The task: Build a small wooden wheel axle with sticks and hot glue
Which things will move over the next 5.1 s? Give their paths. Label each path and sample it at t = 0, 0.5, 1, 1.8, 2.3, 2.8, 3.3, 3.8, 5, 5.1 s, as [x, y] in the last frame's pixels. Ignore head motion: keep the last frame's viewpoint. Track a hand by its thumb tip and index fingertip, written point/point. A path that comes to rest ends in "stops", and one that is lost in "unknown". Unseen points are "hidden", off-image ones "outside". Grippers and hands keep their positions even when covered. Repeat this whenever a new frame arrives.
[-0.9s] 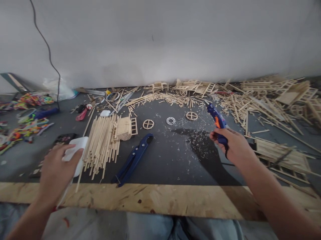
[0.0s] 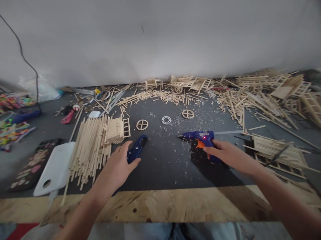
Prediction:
blue cutting pliers: [132, 155] [132, 169] stops
small wooden spoked wheel: [142, 125] [142, 125] [142, 125] [144, 124] [143, 117] [152, 104] [147, 121] stops
small wooden spoked wheel: [188, 114] [188, 114] [188, 114] [195, 102] [209, 82] [180, 90] [171, 101] [163, 109] [151, 131] [151, 132]
left hand: [138, 156]/[132, 142] [137, 139]/[133, 130] [138, 125]/[136, 116] [143, 128]/[148, 118] [144, 120]/[146, 109] [156, 108]/[154, 90] [147, 123]/[149, 113] [139, 122]/[142, 115] [144, 141]/[147, 129] [149, 145]/[152, 130]
right hand: [203, 147]/[207, 154] [203, 128]/[205, 128] [185, 119]/[189, 109] [192, 108]/[198, 101] [214, 80]/[206, 86] [184, 86]/[179, 88] [168, 96]/[170, 94] [160, 112]/[165, 103] [151, 141]/[152, 140] [152, 145]/[153, 149]

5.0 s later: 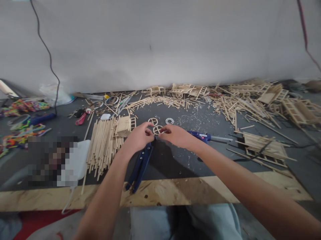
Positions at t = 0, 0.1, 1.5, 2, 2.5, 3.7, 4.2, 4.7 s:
blue cutting pliers: [141, 165] [141, 165] [168, 157] stops
miniature wooden cart body: [125, 125] [125, 125] [125, 125] [125, 125] [129, 118] [138, 107] stops
thin wooden stick: hidden hidden hidden hidden hidden [123, 138] [127, 141] [132, 139]
left hand: [153, 137]/[155, 128] [158, 140]/[160, 127] [169, 167]/[165, 155] [133, 132]/[124, 124] [131, 121]/[126, 114] [123, 133]/[122, 136] [128, 142]/[123, 147] [131, 144]/[130, 150]
right hand: [160, 135]/[160, 136] [161, 138]/[161, 142] [222, 149]/[227, 157] unknown

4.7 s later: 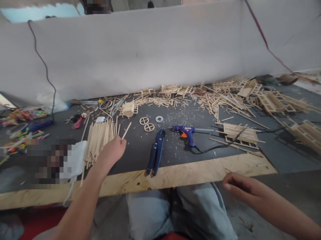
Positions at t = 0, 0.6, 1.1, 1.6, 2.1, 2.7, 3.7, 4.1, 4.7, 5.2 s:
blue cutting pliers: [156, 151] [156, 151] [158, 152] [171, 151] [181, 140] [189, 126] [174, 141] [172, 142] [168, 140] [168, 141]
thin wooden stick: [124, 136] [152, 147] [152, 146] [148, 147] [147, 140] [159, 151] [132, 138] [133, 135] [141, 133] [146, 130]
left hand: [123, 141]/[123, 146] [155, 156]/[151, 159] [153, 159]/[152, 159] [159, 158]/[153, 161] [152, 139]/[154, 144] [170, 153]/[172, 159] [141, 136]/[142, 134] [142, 134]/[141, 135] [150, 133]/[149, 132] [147, 133]/[146, 134]
right hand: [223, 184]/[227, 194] [182, 179]/[179, 179] [162, 159]/[161, 154] [163, 156]/[162, 154] [173, 143]/[173, 146] [178, 125]/[178, 130] [167, 143]/[167, 148] [165, 145]/[165, 148] [164, 148]/[163, 150] [164, 149]/[163, 150]

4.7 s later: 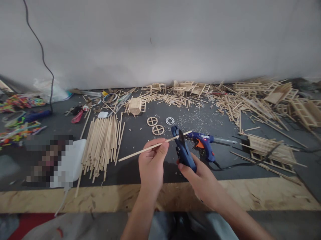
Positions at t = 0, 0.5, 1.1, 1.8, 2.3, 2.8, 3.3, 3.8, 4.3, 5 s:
blue cutting pliers: [184, 152] [184, 152] [180, 151] [178, 145] [186, 161] [194, 163] [220, 142] [229, 146] [227, 153] [176, 158]
thin wooden stick: [155, 146] [164, 143] [164, 143] [150, 146] [125, 138] [127, 137] [130, 136] stops
left hand: [166, 144]/[164, 141] [162, 144]/[161, 144] [166, 144]/[167, 142] [160, 139]/[162, 138] [130, 141]/[127, 143] [143, 135]/[142, 133] [203, 189]/[209, 176] [212, 183]/[215, 184] [193, 184]/[196, 189] [187, 186]/[180, 166]
right hand: [180, 164]/[178, 164] [180, 164]/[178, 165] [178, 165]/[176, 165] [178, 159]/[182, 166] [186, 169]/[192, 181] [191, 172]/[194, 186] [207, 150]/[197, 152] [213, 154]/[204, 153] [213, 152]/[211, 161] [178, 174]/[175, 175]

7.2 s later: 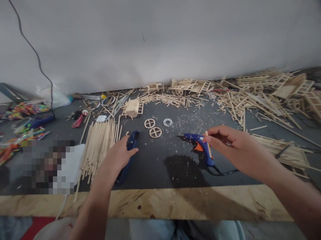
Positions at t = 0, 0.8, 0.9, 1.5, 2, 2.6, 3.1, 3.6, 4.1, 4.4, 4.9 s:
blue hot glue gun: [201, 140] [201, 140] [201, 140] [211, 129] [189, 128] [184, 125] [184, 125] [182, 123] [185, 124] [185, 124] [191, 128]
blue cutting pliers: [129, 153] [122, 152] stops
cut wooden stick piece: [209, 145] [179, 157] [169, 154] [162, 157] [160, 162] stops
short wooden stick: hidden hidden hidden hidden hidden hidden hidden hidden [203, 106] [202, 110] [211, 96]
left hand: [136, 147]/[129, 137] [182, 163]/[184, 177] [173, 157]/[173, 171] [161, 160]/[158, 165] [197, 131]/[195, 130] [193, 128]/[193, 128] [193, 128]/[193, 127] [189, 126]/[191, 127] [196, 127]/[195, 130] [196, 127]/[197, 129] [198, 132]/[197, 132]
right hand: [206, 138]/[205, 140] [201, 154]/[199, 152] [212, 151]/[212, 152] [202, 142]/[204, 136] [190, 135]/[190, 127] [193, 104]/[194, 106] [188, 102]/[190, 103] [189, 102]/[190, 103] [202, 109]/[203, 109] [204, 114]/[203, 114] [215, 99]/[215, 101]

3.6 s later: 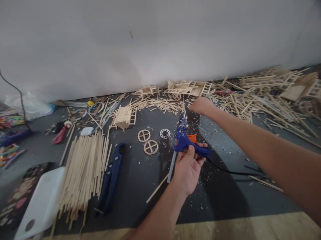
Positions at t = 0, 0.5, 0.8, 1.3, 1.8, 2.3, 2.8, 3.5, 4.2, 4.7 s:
blue hot glue gun: [183, 139] [187, 141] [188, 141] [194, 145] [197, 146] [193, 144] [188, 142] [178, 141] [173, 143] [172, 144]
short wooden stick: hidden [209, 118] [206, 123] [218, 107] [203, 121] [199, 126] [193, 134] [183, 139] [178, 140] [176, 137]
left hand: [192, 145]/[194, 145] [201, 148]/[200, 150] [202, 147]/[202, 148] [204, 152]/[202, 150] [206, 153]/[204, 153] [203, 152]/[202, 150] [197, 150]/[198, 150] [191, 145]/[191, 143] [189, 145]/[189, 141] [186, 146]/[192, 152]
right hand: [189, 108]/[190, 108] [207, 123]/[207, 122] [210, 129]/[208, 127] [225, 112]/[224, 113] [211, 121]/[212, 125] [207, 127]/[208, 131] [201, 134]/[203, 137] [189, 139]/[191, 141] [182, 140]/[187, 144] [180, 137]/[185, 142]

